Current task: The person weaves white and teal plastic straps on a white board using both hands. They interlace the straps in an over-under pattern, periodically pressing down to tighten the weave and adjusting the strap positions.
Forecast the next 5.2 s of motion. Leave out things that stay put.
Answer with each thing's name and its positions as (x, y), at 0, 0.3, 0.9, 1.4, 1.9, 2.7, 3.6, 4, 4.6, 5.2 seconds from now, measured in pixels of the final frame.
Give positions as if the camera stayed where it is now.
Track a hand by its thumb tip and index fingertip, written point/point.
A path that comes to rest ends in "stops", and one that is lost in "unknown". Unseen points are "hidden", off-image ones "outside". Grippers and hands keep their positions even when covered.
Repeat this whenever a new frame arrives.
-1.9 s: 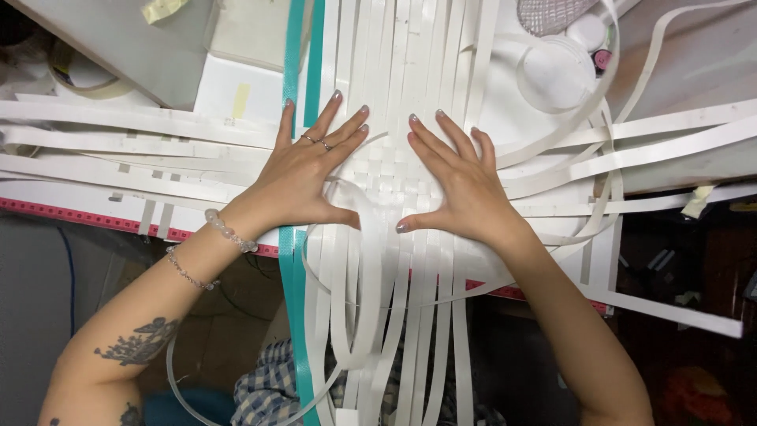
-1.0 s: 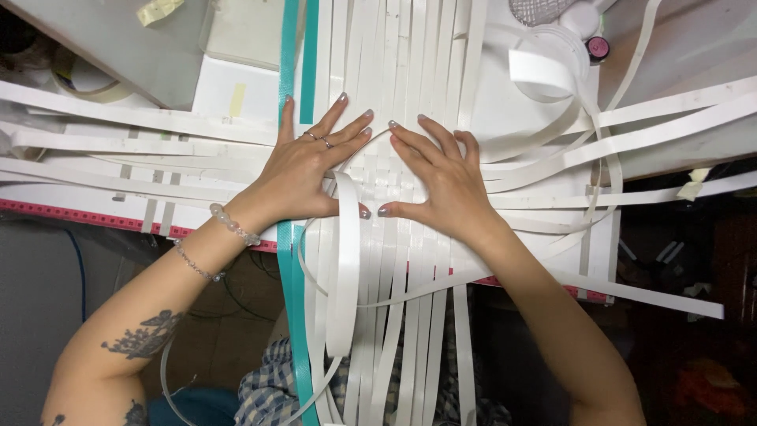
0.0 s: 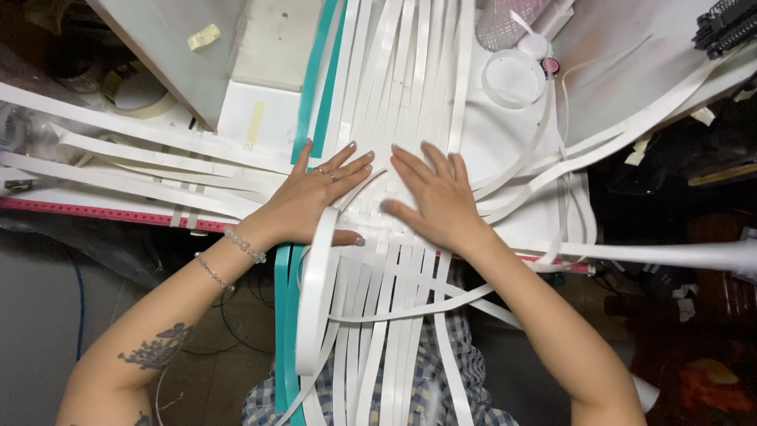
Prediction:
woven mat of white and teal straps: (373, 213) (369, 209) (381, 212) (382, 213) (375, 211) (385, 209) (391, 195) (383, 191) (384, 196) (385, 186)
left hand: (364, 249)/(373, 172) (366, 245)/(372, 169) (369, 250)/(372, 171) (371, 246)/(374, 169) (369, 243)/(377, 166) (376, 233)/(380, 151) (368, 223)/(379, 141) (364, 230)/(375, 142) (355, 237)/(364, 158) (358, 218)/(374, 155)
right hand: (378, 204)/(396, 161) (372, 161)/(385, 131) (381, 119)/(392, 96) (384, 153)/(394, 120) (393, 172)/(390, 152) (499, 278)/(502, 277) (596, 276)/(605, 275) (596, 232)/(606, 235) (521, 246)/(534, 237) (578, 245)/(597, 255)

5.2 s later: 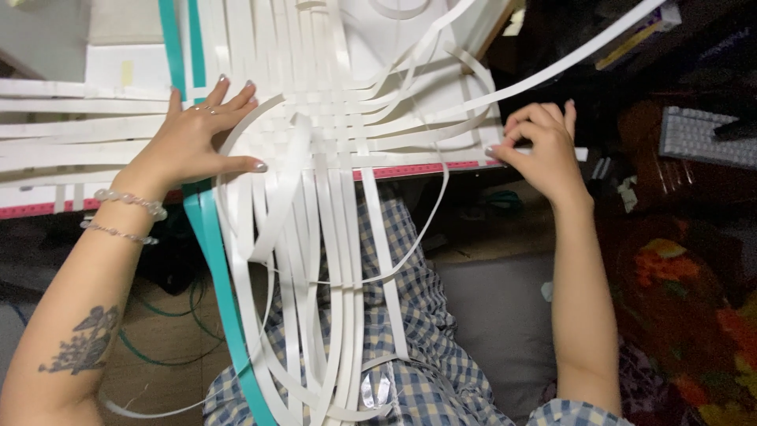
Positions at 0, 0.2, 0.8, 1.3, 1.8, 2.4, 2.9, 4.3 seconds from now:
woven mat of white and teal straps: (284, 130) (281, 128) (284, 117) (279, 121) (276, 123) (274, 126) (274, 130) (255, 139)
left hand: (262, 169)/(265, 101) (261, 167)/(260, 100) (257, 157)/(259, 89) (251, 164)/(251, 93) (252, 165)/(252, 95) (254, 165)/(253, 85) (252, 162)/(252, 98) (280, 325)/(282, 291)
right hand: (491, 149)/(508, 154) (486, 141)/(501, 144) (481, 135)/(514, 110) (468, 129)/(484, 112) (493, 133)/(526, 146) (481, 135)/(508, 131) (434, 175)/(444, 171) (622, 308)/(620, 317)

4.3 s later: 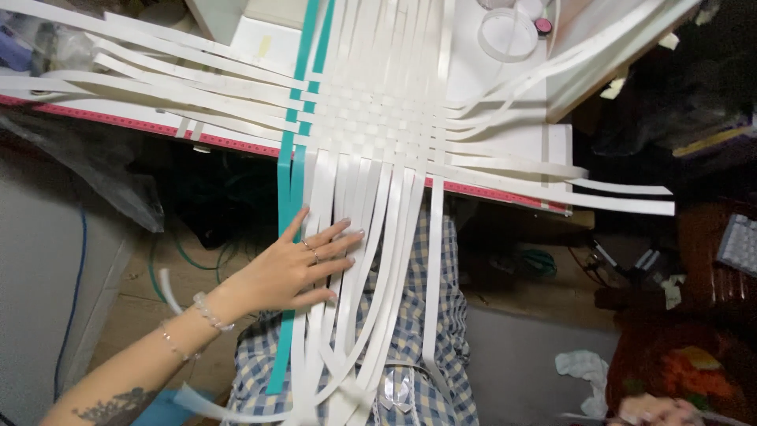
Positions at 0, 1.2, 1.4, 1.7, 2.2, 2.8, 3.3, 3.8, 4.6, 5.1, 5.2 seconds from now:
woven mat of white and teal straps: (364, 121) (364, 121) (364, 121) (364, 121) (364, 121) (364, 121) (375, 144) (381, 145) (379, 143) (371, 148) (369, 148)
single white plastic strap: hidden (429, 333) (456, 331) (499, 341) (496, 311) (478, 312) (477, 319) (508, 315) (535, 298) (475, 273) (476, 275)
left hand: (340, 294)/(349, 266) (434, 316)/(446, 320) (438, 368)/(450, 384) (443, 374)/(451, 399) (421, 271)/(429, 245) (464, 244)/(488, 219) (468, 212)/(466, 202) (465, 212)/(465, 204) (439, 162)/(455, 149) (456, 181)/(468, 169) (459, 183)/(467, 168)
right hand: (661, 397)/(657, 405) (446, 353)/(440, 345) (510, 335)/(507, 298) (510, 307)/(489, 303) (501, 301)/(480, 299) (484, 303)/(463, 301) (478, 306)/(457, 312) (514, 299)/(494, 295) (556, 274)/(541, 267) (476, 254)/(459, 261) (477, 260)/(461, 265)

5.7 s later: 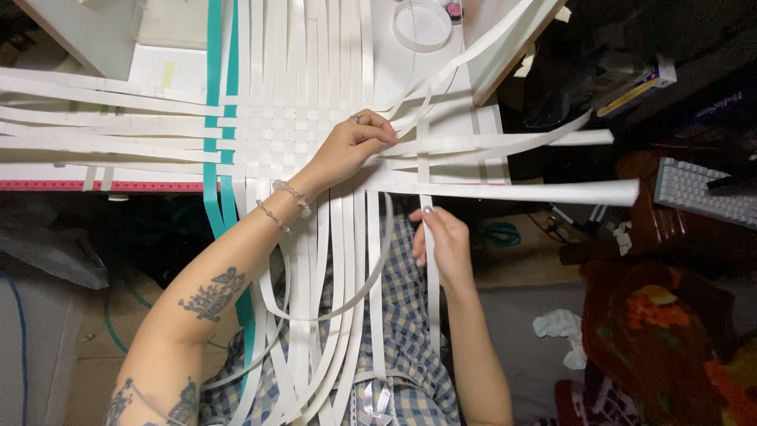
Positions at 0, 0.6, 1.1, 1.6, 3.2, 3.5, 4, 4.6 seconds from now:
single white plastic strap: (428, 231) (427, 226) (423, 219) (422, 203) (415, 204) (408, 196) (396, 197) (381, 216)
left hand: (379, 146)/(398, 144) (392, 143)/(395, 129) (384, 123)/(397, 122) (390, 117)/(398, 94) (398, 32)/outside (409, 101)/(389, 68) (411, 108)/(394, 72) (401, 119)/(395, 67)
right hand: (426, 212)/(410, 220) (424, 209)/(408, 219) (419, 190)/(405, 200) (417, 178)/(403, 192) (431, 263)/(416, 275) (422, 249)/(408, 265) (412, 269)/(393, 279) (396, 278)/(388, 276)

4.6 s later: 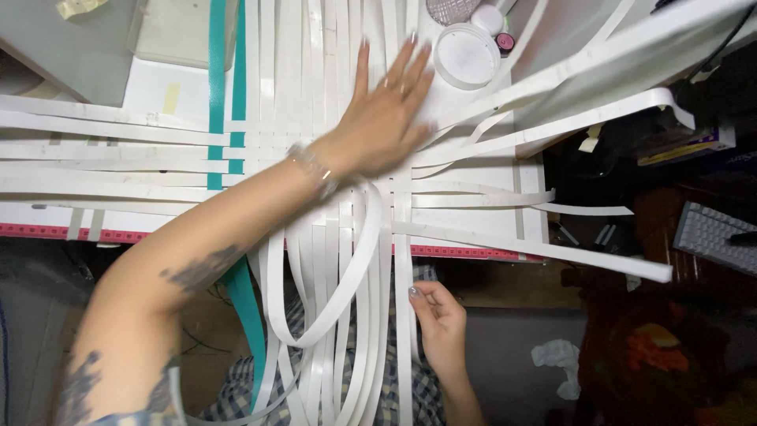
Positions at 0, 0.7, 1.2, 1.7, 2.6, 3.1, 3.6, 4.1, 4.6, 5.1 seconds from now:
woven mat of white and teal straps: (310, 175) (310, 175) (310, 175) (310, 175) (310, 175) (310, 175) (310, 175) (310, 175) (310, 175) (338, 194)
single white plastic strap: (402, 225) (423, 244) (423, 251) (457, 254) (470, 246) (490, 301) (463, 295) (530, 386) (481, 336) (474, 281)
left hand: (438, 126)/(436, 66) (420, 229)/(417, 140) (420, 244)/(417, 145) (420, 237)/(426, 142) (424, 235)/(426, 136) (428, 242)/(458, 157) (440, 255)/(460, 238) (436, 249)/(450, 215) (429, 249)/(452, 224) (427, 213)/(453, 205)
right hand: (414, 293)/(405, 290) (437, 283)/(425, 285) (434, 273)/(422, 276) (481, 307)/(473, 302) (502, 312)/(500, 287) outside (458, 325)/(458, 285) (534, 390)/(520, 385) (481, 339)/(460, 354) (471, 287)/(450, 296)

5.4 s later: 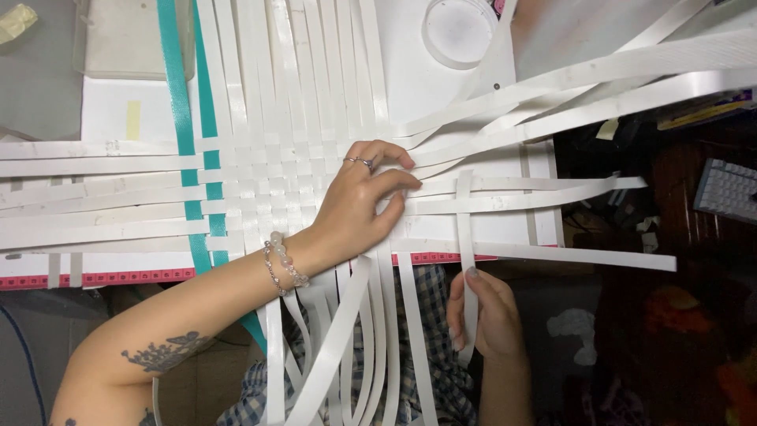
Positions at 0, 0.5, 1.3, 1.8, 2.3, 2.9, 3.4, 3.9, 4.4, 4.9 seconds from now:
single white plastic strap: (468, 266) (488, 292) (491, 317) (490, 318) (474, 320) (460, 326) (507, 332) (472, 305) (469, 268) (469, 266)
left hand: (400, 191)/(418, 190) (424, 236)/(423, 193) (415, 242)/(424, 202) (423, 244)/(412, 216) (426, 246)/(418, 187) (419, 224)/(419, 218) (405, 206)/(428, 209) (402, 206)/(435, 198) (398, 191)/(434, 194) (402, 204)/(431, 183)
right hand: (469, 272)/(451, 300) (489, 292)/(469, 319) (492, 327)/(475, 356) (492, 328)/(474, 357) (473, 325)/(462, 355) (463, 339)/(430, 320) (507, 338)/(506, 296) (475, 309)/(448, 311) (469, 266)/(447, 265) (467, 258)/(447, 252)

